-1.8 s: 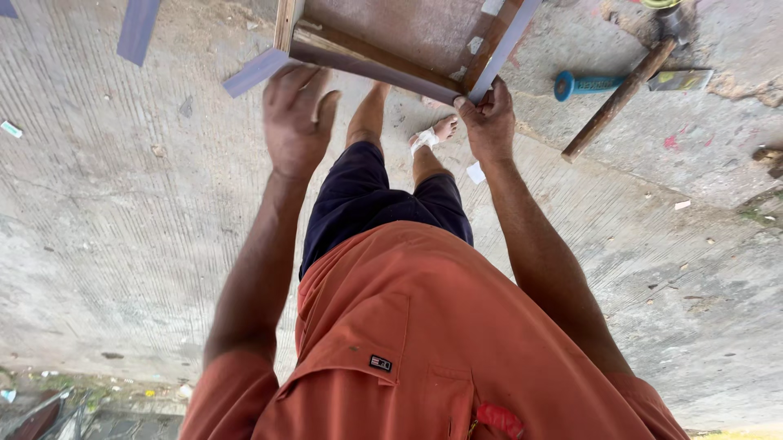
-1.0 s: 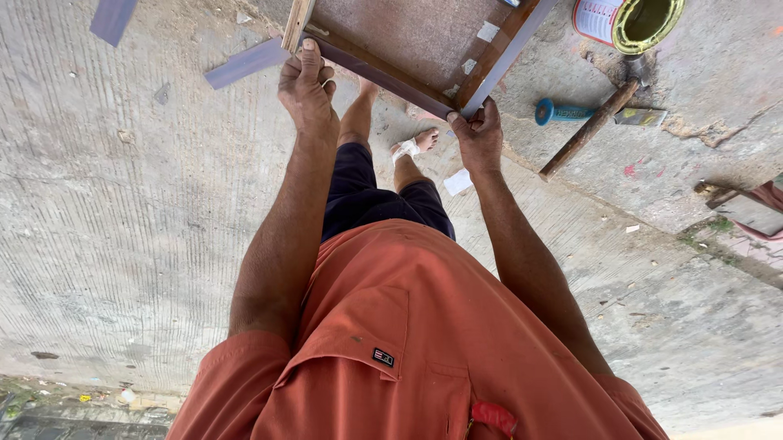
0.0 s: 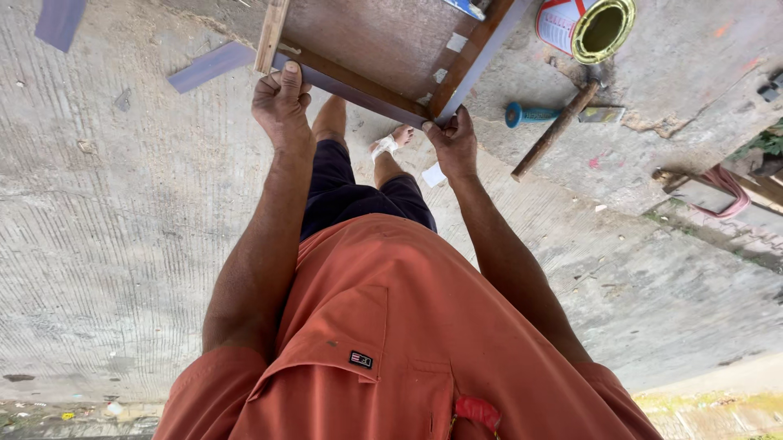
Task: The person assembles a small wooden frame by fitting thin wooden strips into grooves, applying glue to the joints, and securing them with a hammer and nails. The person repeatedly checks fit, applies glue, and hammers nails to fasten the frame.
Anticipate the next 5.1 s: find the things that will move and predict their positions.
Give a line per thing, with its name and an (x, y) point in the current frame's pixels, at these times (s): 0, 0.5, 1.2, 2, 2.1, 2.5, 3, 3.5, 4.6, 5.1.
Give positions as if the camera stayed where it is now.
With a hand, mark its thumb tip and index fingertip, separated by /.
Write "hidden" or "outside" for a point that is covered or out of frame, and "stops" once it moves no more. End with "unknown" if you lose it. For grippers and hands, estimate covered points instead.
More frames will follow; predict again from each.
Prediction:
long purple-brown edge banding strip: (355, 94) (353, 96) (354, 98) (354, 97) (354, 97) (358, 101) (357, 103) (362, 97) (370, 104) (374, 107)
left hand: (291, 65)/(292, 79) (324, 80)/(323, 96) (394, 114)/(386, 121) (333, 77)/(325, 87) (329, 73)/(324, 84) (295, 63)/(301, 81) (295, 63)/(297, 87) (293, 55)/(299, 80) (308, 66)/(306, 94) (304, 63)/(300, 90)
right hand: (424, 121)/(442, 100) (424, 125)/(444, 103) (427, 128)/(456, 100) (408, 119)/(444, 106) (408, 124)/(444, 110) (402, 124)/(444, 109) (406, 125)/(444, 112) (418, 118)/(430, 118) (392, 103)/(399, 109) (413, 114)/(425, 126)

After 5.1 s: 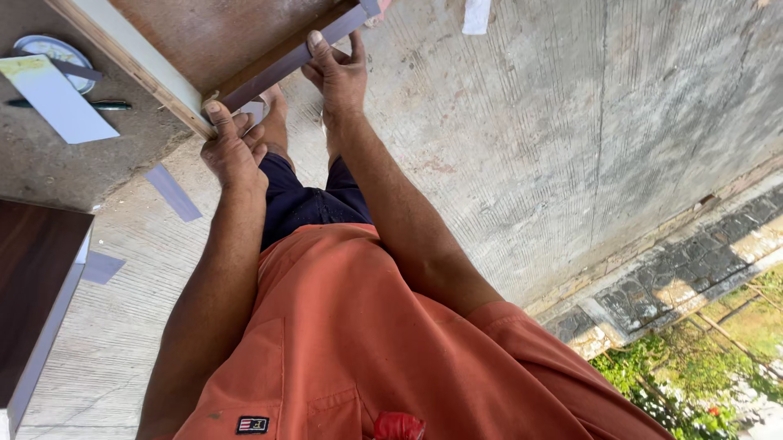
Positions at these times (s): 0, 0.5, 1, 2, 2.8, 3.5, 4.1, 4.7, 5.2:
long purple-brown edge banding strip: (291, 62) (290, 62) (291, 61) (289, 57) (288, 54) (297, 43) (298, 51) (286, 56) (330, 37)
left hand: (211, 102)/(246, 118) (212, 104)/(247, 120) (216, 100)/(258, 119) (214, 97)/(245, 110) (214, 96)/(241, 110) (225, 76)/(254, 82) (229, 88)/(257, 100) (221, 87)/(243, 101) (272, 57)/(282, 70)
right hand: (311, 27)/(350, 17) (329, 22)/(367, 16) outside (318, 26)/outside outside outside outside (370, 10)/outside (388, 30)/(373, 8)

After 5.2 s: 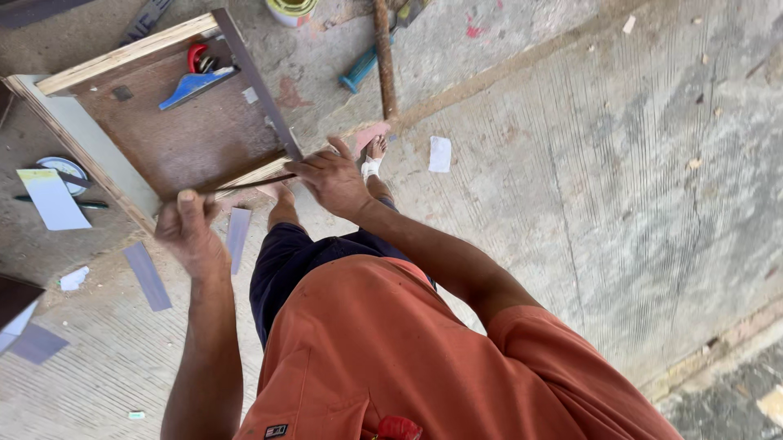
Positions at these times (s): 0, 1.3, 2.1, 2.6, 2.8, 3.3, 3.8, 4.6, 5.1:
long purple-brown edge banding strip: (247, 185) (437, 60) (343, 56) (62, 94) (65, 88) (82, 17) (111, 22) (232, 31) (322, 14)
short laminate glue spreader: (73, 178) (73, 178) (86, 170) (94, 164) (102, 155) (127, 98) (164, 116) (229, 125) (265, 100)
white laminate piece with glue-stained end: (54, 199) (54, 199) (38, 186) (63, 184) (69, 182) (38, 224) (46, 192) (59, 172) (83, 171)
round metal can lid: (64, 175) (64, 175) (37, 146) (59, 135) (69, 133) (60, 170) (52, 169) stops
left hand: (186, 197)/(201, 205) (148, 218)/(157, 214) (89, 198)/(15, 188) (128, 201)/(65, 188) (139, 201)/(80, 188) (60, 233)/(77, 212) (112, 201)/(80, 196) (128, 178)/(134, 177) (285, 113)/(288, 114)
right hand: (303, 181)/(290, 166) (450, 107)/(443, 101) (354, 129)/(348, 122) (101, 174)/(97, 152) (104, 161)/(102, 150) (143, 96)/(133, 86) (180, 115)/(176, 107) (248, 130)/(253, 124) (325, 120)/(325, 112)

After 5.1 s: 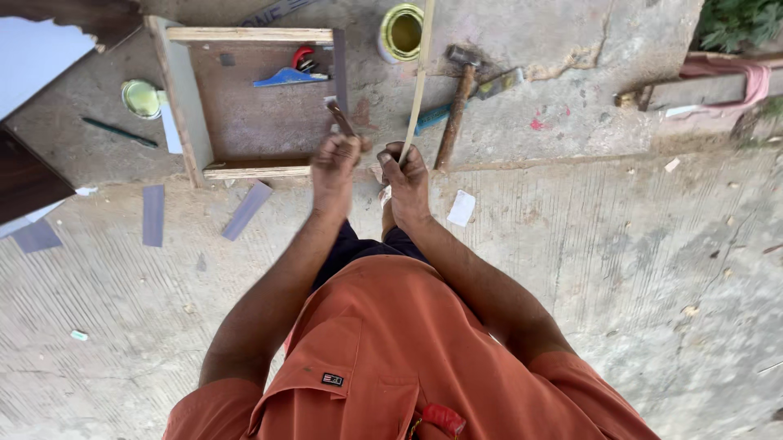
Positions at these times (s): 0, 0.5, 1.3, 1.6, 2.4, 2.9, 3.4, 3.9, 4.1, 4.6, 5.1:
long purple-brown edge banding strip: (421, 76) (493, 125) (493, 128) (489, 126) (463, 111) (435, 89) (423, 81) (425, 83) (427, 78) (411, 62) (410, 61)
short laminate glue spreader: (341, 120) (386, 30) (386, 36) (391, 25) (369, 26) (358, 31) (387, 41) (386, 35) (386, 32) (369, 17) (360, 9)
left hand: (355, 139)/(357, 140) (376, 18)/(384, 13) (391, 31)/(392, 25) (388, 20)/(394, 19) (363, 16)/(364, 2) (344, 37)/(348, 25) (374, 35)/(376, 31) (368, 25)/(371, 18) (372, 31)/(373, 28) (366, 7)/(361, 11) (358, 3)/(355, 9)
right hand: (386, 158)/(389, 151) (467, 187)/(472, 173) (474, 191)/(476, 179) (470, 189)/(472, 176) (462, 176)/(469, 161) (445, 140)/(447, 127) (438, 132)/(440, 120) (437, 129)/(442, 116) (439, 129)/(444, 115) (426, 111)/(434, 96) (426, 110)/(434, 97)

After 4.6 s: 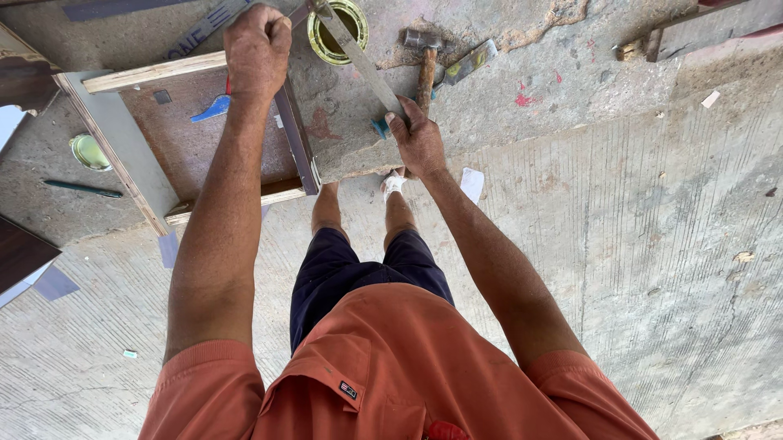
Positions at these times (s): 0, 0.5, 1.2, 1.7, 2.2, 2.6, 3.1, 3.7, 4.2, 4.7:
long purple-brown edge banding strip: (357, 57) (356, 56) (355, 59) (355, 62) (355, 67) (355, 83) (352, 83) (351, 85) (351, 88) (347, 94)
short laminate glue spreader: (300, 15) (287, 7) (338, 73) (319, 46) (341, 75) (340, 64) (338, 94) (316, 41) (337, 94) (356, 142)
left hand: (289, 6)/(285, 11) (279, 3)/(279, 10) (330, 70)/(332, 66) (305, 43)/(308, 39) (326, 78)/(329, 75) (327, 82)/(330, 79) (322, 101)/(324, 99) (304, 58)/(305, 47) (329, 115)/(330, 110) (337, 145)/(341, 139)
right hand: (384, 110)/(392, 90) (384, 110)/(393, 90) (381, 115)/(392, 98) (377, 118)/(386, 105) (390, 133)/(391, 102) (392, 145)/(391, 111) (383, 147)/(396, 113) (379, 149)/(395, 116) (379, 155)/(396, 122) (377, 163)/(394, 128)

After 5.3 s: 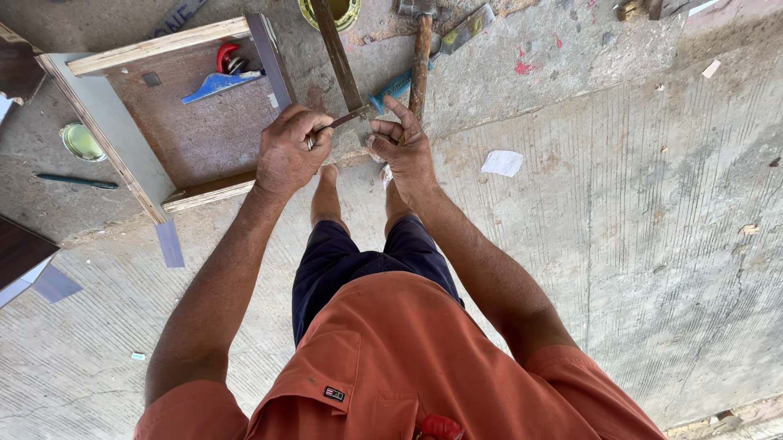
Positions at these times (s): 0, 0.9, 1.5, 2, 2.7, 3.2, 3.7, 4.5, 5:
long purple-brown edge banding strip: (341, 67) (341, 70) (328, 55) (329, 69) (283, 19) outside outside (459, 33) (516, 92)
short laminate glue spreader: (346, 117) (334, 102) (330, 110) (325, 120) (318, 189) (292, 149) (281, 184) (420, 98) (401, 201)
left hand: (326, 128)/(326, 120) (319, 113)/(320, 102) (312, 120)/(313, 109) (308, 137)/(308, 128) (301, 194)/(302, 182) (277, 162)/(276, 151) (271, 200)/(266, 189) (396, 91)/(397, 90) (387, 201)/(391, 194)
right hand: (372, 141)/(387, 102) (388, 105)/(377, 87) (341, 77)/(327, 53) (341, 79)/(326, 56) (326, 64)/(310, 32) outside outside (490, 6)/outside (525, 81)/(516, 54)

